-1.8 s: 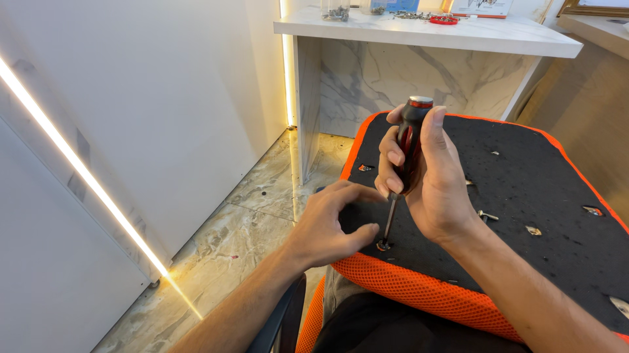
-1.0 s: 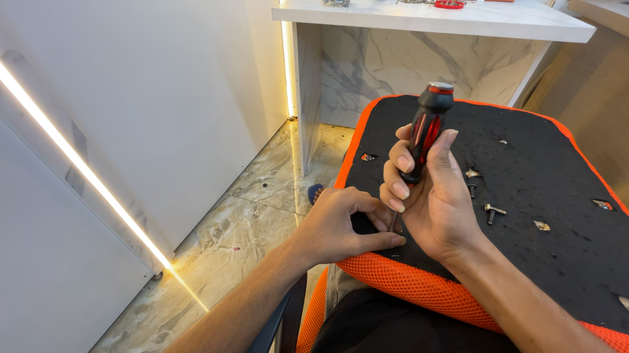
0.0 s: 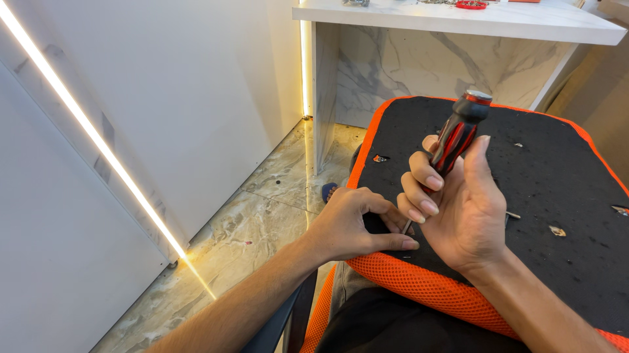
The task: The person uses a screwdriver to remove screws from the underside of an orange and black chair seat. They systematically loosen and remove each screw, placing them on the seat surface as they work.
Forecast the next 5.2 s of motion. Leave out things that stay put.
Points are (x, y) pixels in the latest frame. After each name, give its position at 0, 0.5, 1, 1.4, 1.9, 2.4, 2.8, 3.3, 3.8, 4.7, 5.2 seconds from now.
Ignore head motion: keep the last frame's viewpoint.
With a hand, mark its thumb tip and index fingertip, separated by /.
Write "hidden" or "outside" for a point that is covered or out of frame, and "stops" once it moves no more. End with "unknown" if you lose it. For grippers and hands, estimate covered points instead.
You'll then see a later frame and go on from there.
left hand: (411, 251)/(402, 231) (397, 234)/(405, 228) (373, 216)/(403, 207) (372, 216)/(404, 206) (369, 214)/(402, 206) (370, 214)/(399, 212) (368, 215)/(398, 211) (364, 215)/(395, 214) (365, 217)/(395, 218) stops
right hand: (493, 139)/(434, 155) (492, 136)/(436, 157) (498, 140)/(435, 160) (485, 143)/(434, 159) (486, 128)/(439, 170) (480, 142)/(429, 157) (480, 131)/(434, 171) (485, 144)/(433, 162) (481, 136)/(434, 162) (485, 139)/(434, 162) (473, 134)/(439, 174)

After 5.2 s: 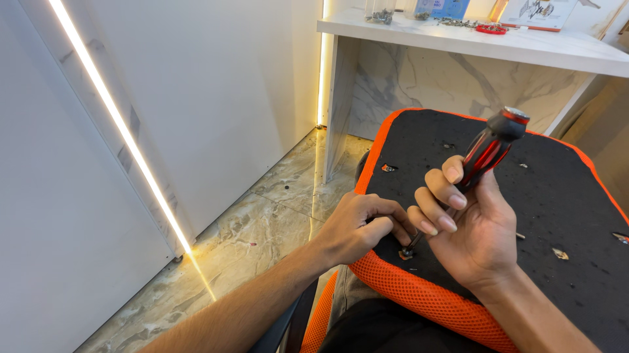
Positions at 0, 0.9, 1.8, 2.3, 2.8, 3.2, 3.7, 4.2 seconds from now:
red and black screwdriver: (467, 176) (468, 180) (465, 176) (468, 179) (462, 177) (468, 173) (478, 184) (475, 182)
left hand: (384, 224)/(410, 228) (386, 228)/(411, 230) (385, 229)/(411, 231) (384, 228)/(410, 230) (382, 229)/(408, 231) (409, 254)/(413, 243) (419, 258)/(416, 245) (415, 261)/(415, 247)
right hand: (494, 148)/(459, 184) (501, 148)/(463, 172) (511, 156)/(463, 172) (501, 149)/(462, 171) (506, 158)/(460, 170) (505, 160)/(458, 162) (487, 179)/(496, 151) (474, 187)/(518, 138)

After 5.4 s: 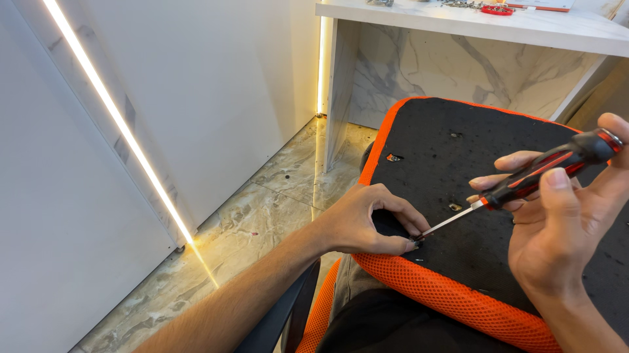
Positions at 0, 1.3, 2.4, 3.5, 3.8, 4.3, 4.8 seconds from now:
red and black screwdriver: (516, 186) (519, 191) (505, 183) (525, 196) (526, 193) (511, 189) (519, 190)
left hand: (407, 247)/(423, 232) (414, 247)/(424, 233) (391, 208)/(422, 206) (402, 222)/(422, 215) (401, 226)/(419, 224) stops
right hand: (547, 164)/(605, 115) (555, 173)/(600, 132) (555, 164)/(591, 98) (570, 171)/(621, 126) (585, 167)/(616, 126) (557, 162)/(541, 149) (625, 167)/(572, 175)

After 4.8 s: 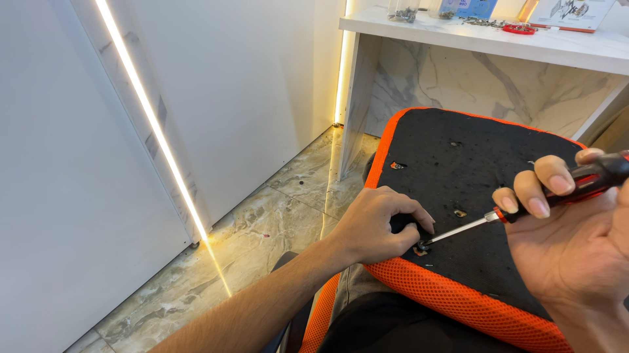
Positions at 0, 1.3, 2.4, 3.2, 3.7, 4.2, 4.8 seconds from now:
red and black screwdriver: (531, 201) (502, 172) (494, 176) (489, 178) (497, 179) (490, 178) (496, 179)
left hand: (410, 227)/(429, 230) (430, 256)/(421, 246) (419, 226)/(427, 179) (416, 227)/(415, 188) (416, 226)/(415, 196) stops
right hand: outside/(583, 189) (586, 141)/(513, 158) (544, 146)/(496, 159) (550, 160)/(491, 172) (533, 145)/(500, 180) (550, 161)/(491, 175) (543, 152)/(493, 172)

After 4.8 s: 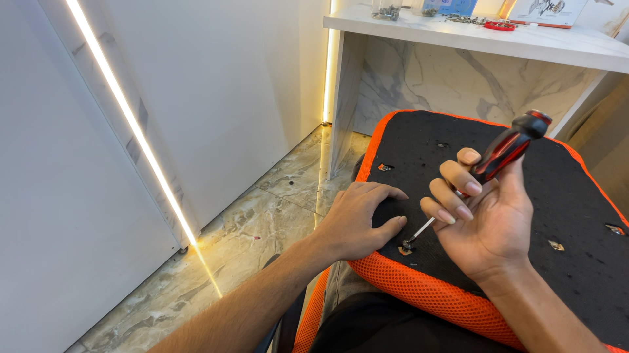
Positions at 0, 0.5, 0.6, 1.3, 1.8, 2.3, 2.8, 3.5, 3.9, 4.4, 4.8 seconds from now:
red and black screwdriver: (479, 176) (478, 175) (486, 178) (481, 178) (479, 176) (477, 189) (495, 187) (480, 174) (483, 175) (477, 171) (479, 170)
left hand: (402, 225)/(402, 199) (401, 224)/(400, 204) (402, 224)/(401, 203) (401, 225)/(400, 209) (400, 225)/(401, 210) (400, 224)/(401, 210) (394, 249)/(406, 238) (403, 252)/(408, 239) (404, 251)/(408, 240) (410, 253)/(406, 242) (409, 256)/(407, 241)
right hand: (523, 148)/(476, 169) (532, 146)/(476, 168) (520, 140)/(487, 176) (534, 140)/(480, 175) (538, 159)/(477, 177) (532, 149)/(485, 180) (563, 159)/(500, 176) (514, 161)/(475, 152) (520, 165)/(474, 156) (525, 151)/(469, 167) (522, 146)/(472, 175)

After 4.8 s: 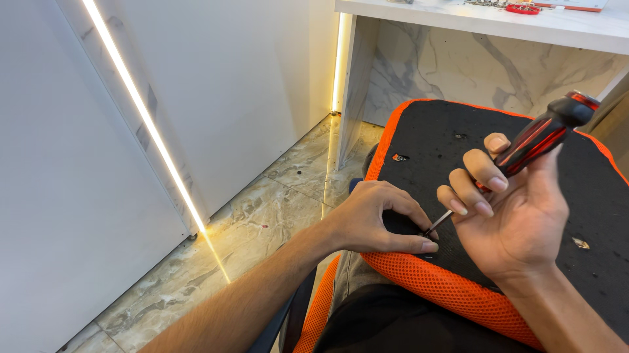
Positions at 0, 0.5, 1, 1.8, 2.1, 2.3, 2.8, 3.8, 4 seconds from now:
left hand: (428, 252)/(426, 237) (423, 252)/(426, 235) (422, 252)/(427, 237) (399, 236)/(426, 232) (400, 237)/(423, 232) (403, 238)/(424, 233) (403, 238)/(424, 233) (419, 252)/(424, 235) (421, 253)/(423, 237)
right hand: (560, 138)/(503, 168) (571, 138)/(509, 173) (571, 141)/(512, 168) (574, 154)/(504, 167) (585, 156)/(505, 169) (564, 131)/(522, 182) (585, 154)/(504, 166) (559, 139)/(496, 158) (560, 138)/(500, 162)

